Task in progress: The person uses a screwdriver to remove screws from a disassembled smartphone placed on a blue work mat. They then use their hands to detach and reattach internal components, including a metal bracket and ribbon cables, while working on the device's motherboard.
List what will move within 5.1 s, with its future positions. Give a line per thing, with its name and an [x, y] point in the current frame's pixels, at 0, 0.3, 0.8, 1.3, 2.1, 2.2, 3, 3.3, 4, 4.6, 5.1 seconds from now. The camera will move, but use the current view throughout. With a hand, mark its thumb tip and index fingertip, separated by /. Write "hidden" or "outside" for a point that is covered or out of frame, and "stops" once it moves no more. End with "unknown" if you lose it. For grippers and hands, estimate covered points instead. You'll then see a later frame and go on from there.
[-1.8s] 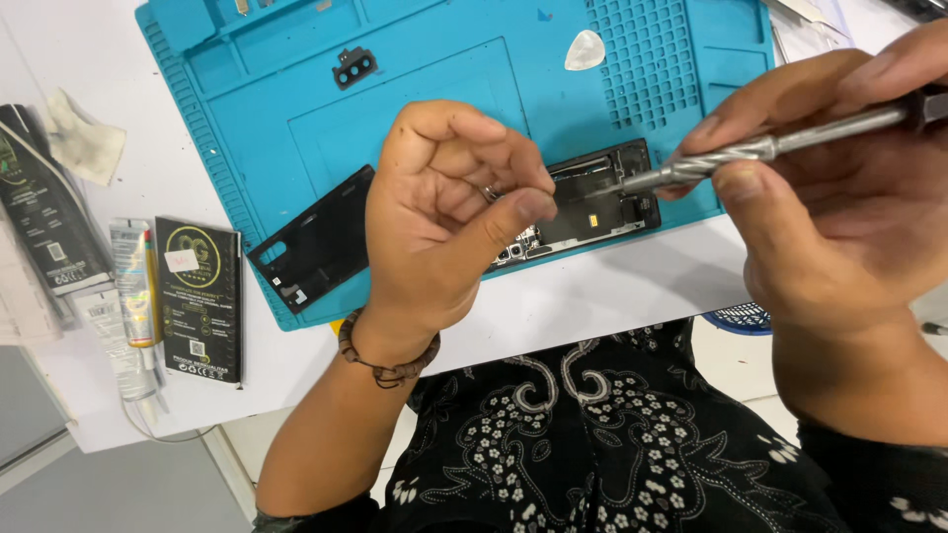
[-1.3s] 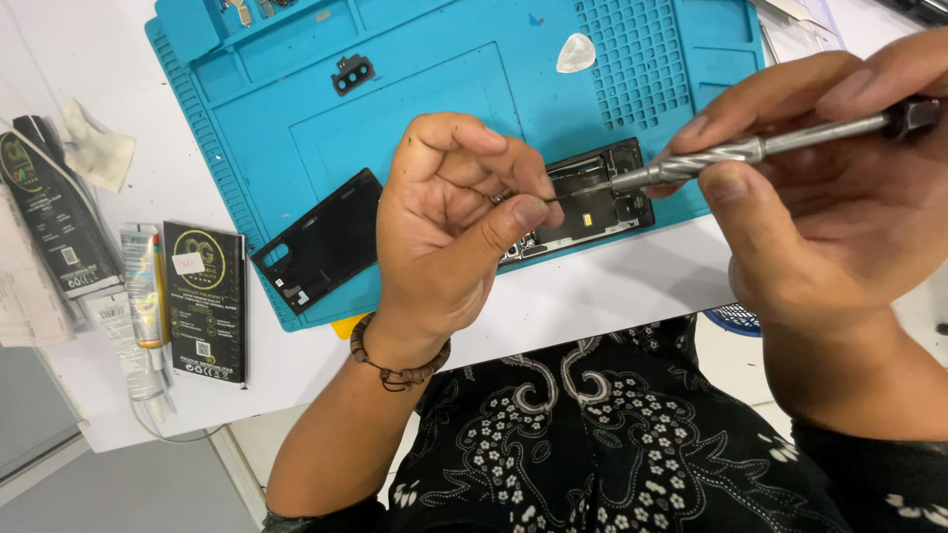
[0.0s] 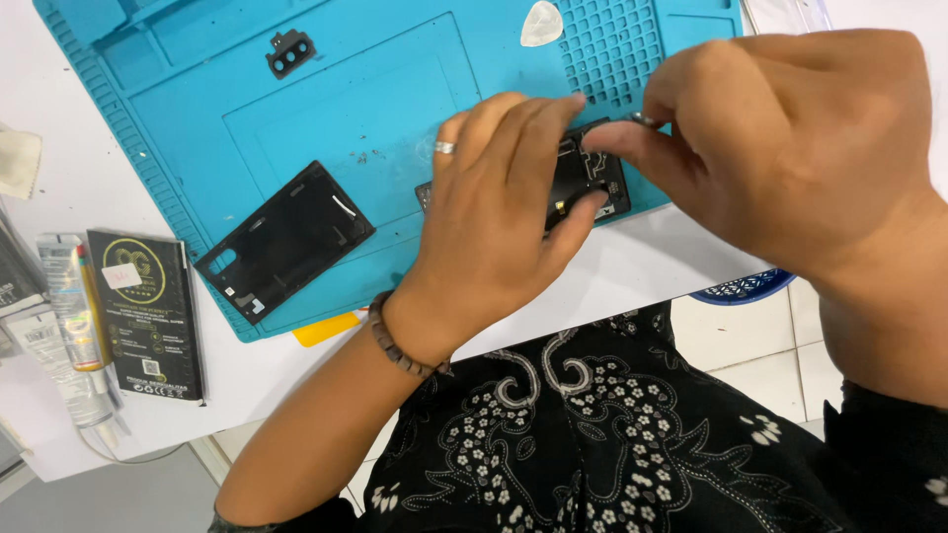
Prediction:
silver precision screwdriver: [646, 121] [652, 120] [648, 126] [658, 131] [653, 119] [663, 118] [778, 125] [800, 141] [746, 191] [636, 116] [606, 126]
left hand: [599, 197]/[577, 101] [594, 238]/[576, 138] [595, 218]/[578, 138] [597, 222]/[578, 138] [597, 231]/[576, 138] [597, 234]/[575, 139] [336, 136]/[331, 153] [479, 168]/[450, 164] [532, 194]/[500, 144] [588, 189]/[590, 90] [594, 188]/[581, 98]
right hand: [587, 143]/[686, 101] [586, 131]/[688, 109] [637, 139]/[661, 124] [601, 159]/[730, 165] [637, 105]/[675, 88] [610, 105]/[682, 86] [770, 103]/[767, 100] [822, 109]/[813, 112] [720, 197]/[855, 191] [630, 113]/[656, 78] [625, 112]/[645, 111]

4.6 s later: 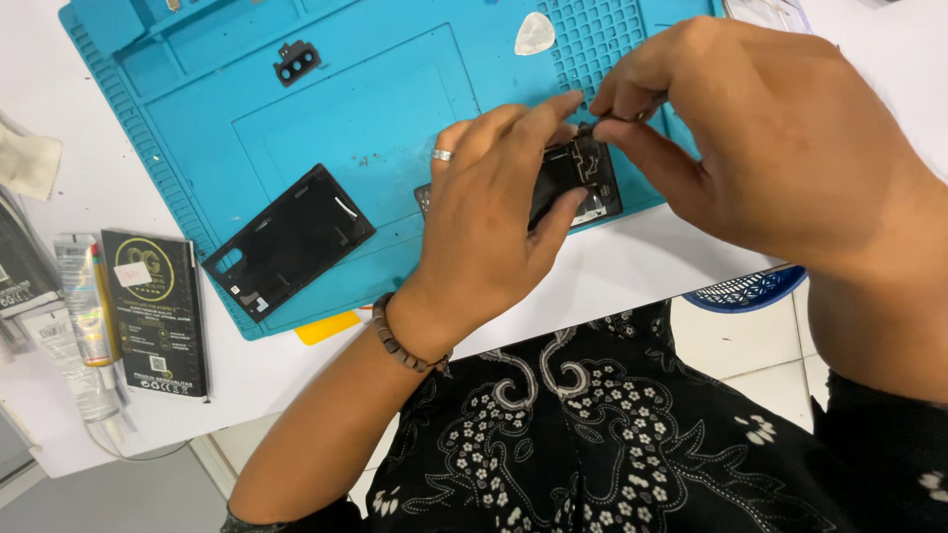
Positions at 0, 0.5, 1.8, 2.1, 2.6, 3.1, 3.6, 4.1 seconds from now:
silver precision screwdriver: [622, 121] [594, 130] [620, 120] [617, 121] [623, 116] [614, 117] [627, 110] [640, 104]
left hand: [580, 191]/[579, 97] [585, 191]/[571, 105] [363, 148]/[365, 167] [442, 182]/[445, 187] [530, 210]/[547, 200] [533, 219]/[548, 200] [545, 204]/[525, 170] [542, 203]/[511, 162]
right hand: [618, 120]/[640, 86] [612, 117]/[628, 116] [554, 131]/[635, 97] [559, 140]/[626, 92] [581, 106]/[625, 98] [594, 116]/[611, 81] [589, 102]/[627, 66] [593, 110]/[634, 70]

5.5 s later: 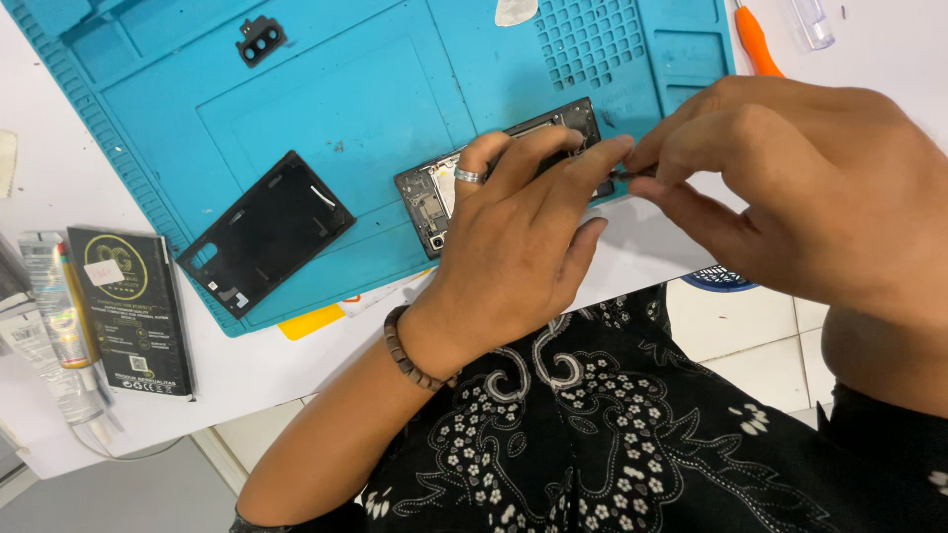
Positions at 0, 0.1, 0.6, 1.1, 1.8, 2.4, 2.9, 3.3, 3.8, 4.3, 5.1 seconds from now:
silver precision screwdriver: [640, 173] [640, 174] [629, 178] [654, 176] [680, 173] [660, 180] [670, 176] [682, 173] [744, 72] [466, 77] [450, 104]
opened black smartphone: [505, 178] [506, 178] [504, 176] [503, 178] [492, 186] [492, 186] [492, 186] [492, 186] [492, 186] [492, 186] [507, 223]
left hand: [599, 212]/[619, 146] [599, 213]/[618, 149] [567, 195]/[599, 156] [573, 205]/[595, 165] [310, 149]/[298, 143] [313, 139]/[317, 155] [287, 161]/[274, 169] [338, 203]/[313, 183] [289, 184]/[305, 170] [253, 171]/[276, 163] [381, 278]/[398, 247]
right hand: [637, 172]/[671, 165] [638, 177]/[671, 167] [630, 177]/[672, 176] [652, 195]/[636, 194] [628, 219]/[707, 195] [618, 208]/[663, 159] [626, 194]/[712, 199] [652, 189]/[696, 160] [667, 109]/[686, 113] [476, 110]/[474, 73] [477, 267]/[454, 183]

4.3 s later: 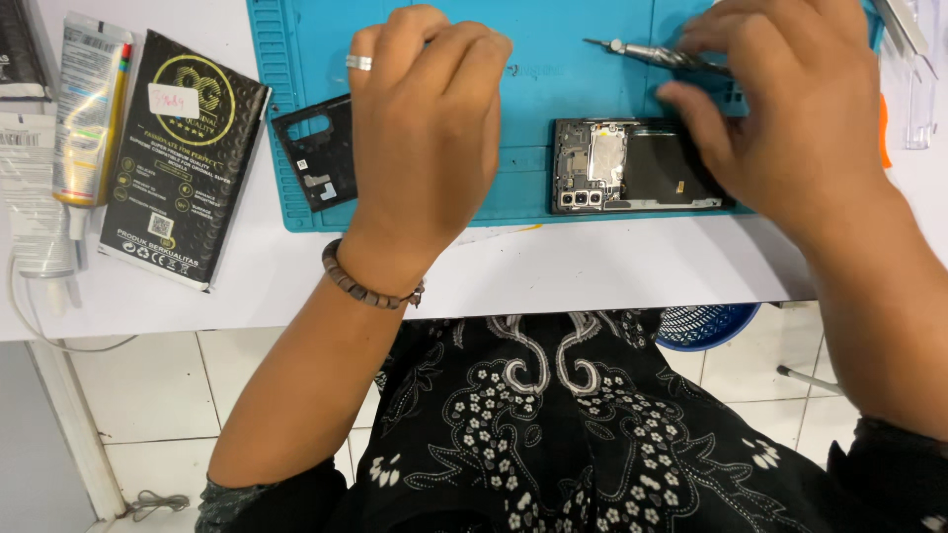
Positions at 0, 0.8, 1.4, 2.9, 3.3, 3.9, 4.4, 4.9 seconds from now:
opened black smartphone: [652, 166] [661, 206] [665, 222] [672, 188] [666, 188] [663, 185] stops
left hand: [468, 60]/[500, 61] [601, 204]/[623, 181] [609, 211]/[617, 221] [577, 234]/[604, 199] [576, 227]/[604, 182] [605, 196]/[592, 186] [591, 209]/[604, 179] [600, 190]/[600, 158]
right hand: [663, 97]/[687, 61] [624, 237]/[669, 145] [628, 250]/[676, 169] [623, 229]/[700, 116] [618, 225]/[690, 117] [615, 219]/[678, 115] [614, 229]/[680, 117] [664, 231]/[656, 190]

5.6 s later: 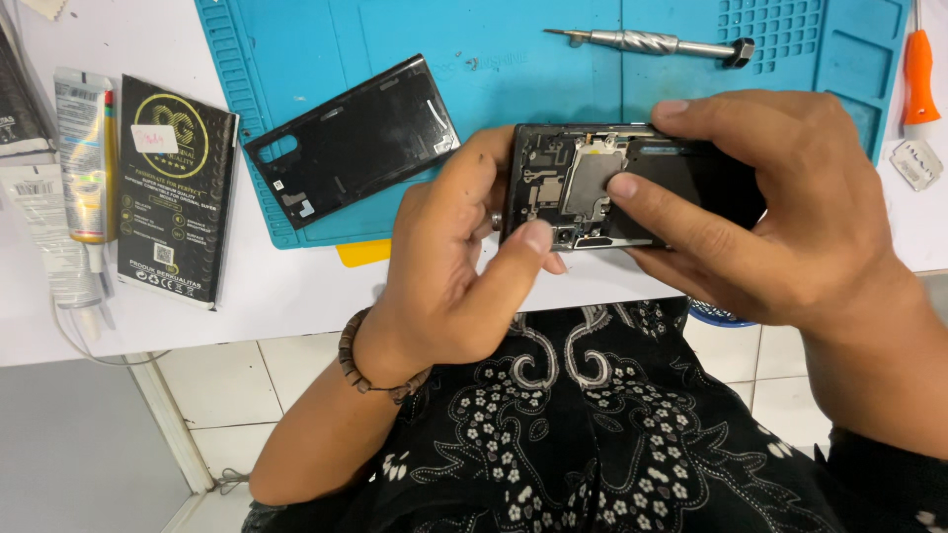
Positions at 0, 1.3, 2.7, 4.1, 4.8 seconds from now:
silver precision screwdriver: [652, 43] [652, 30] [744, 170] [610, 70] [588, 93]
opened black smartphone: [630, 188] [634, 159] stops
left hand: [552, 219]/[555, 156] [434, 54]/[439, 75] [518, 186]/[467, 141] [538, 179]/[522, 72] [455, 76]/[441, 85]
right hand: [631, 238]/[626, 179] [706, 39]/[721, 19] [695, 174]/[864, 145] [605, 74]/[606, 63] [543, 126]/[609, 64]

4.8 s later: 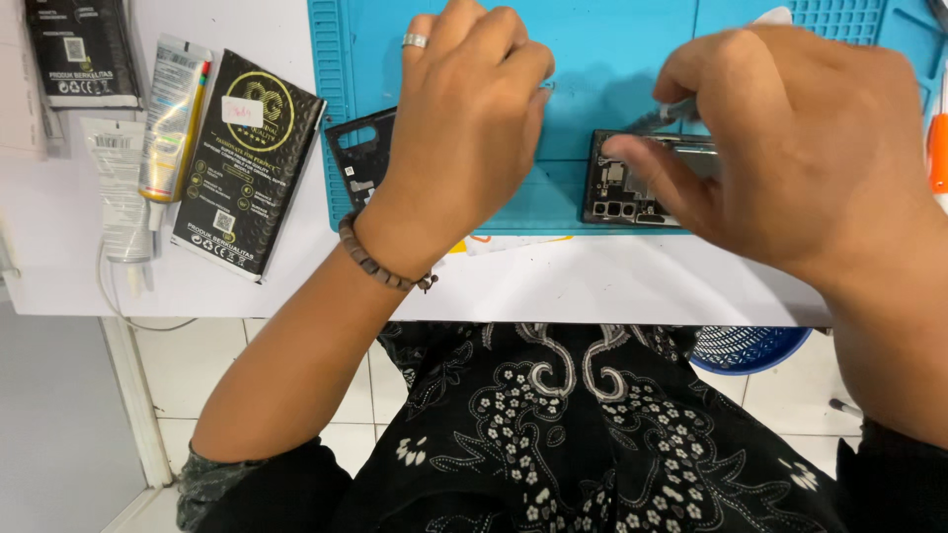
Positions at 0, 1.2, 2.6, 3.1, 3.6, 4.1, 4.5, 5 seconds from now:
silver precision screwdriver: [670, 113] [661, 105] [674, 203] [652, 206] [642, 215] [644, 215] [645, 215] [845, 171]
left hand: [536, 85]/[527, 91] [559, 170]/[539, 126] [612, 232]/[614, 181] [604, 227]/[602, 183] [546, 102]/[537, 99] [539, 70]/[524, 99] [521, 103]/[507, 111] [610, 193]/[581, 135]
right hand: [618, 139]/[689, 91] [635, 105]/[674, 72] [656, 219]/[705, 195] [650, 220]/[678, 207] [636, 222]/[677, 207] [619, 239]/[677, 199] [645, 210]/[674, 210] [808, 177]/[926, 157]

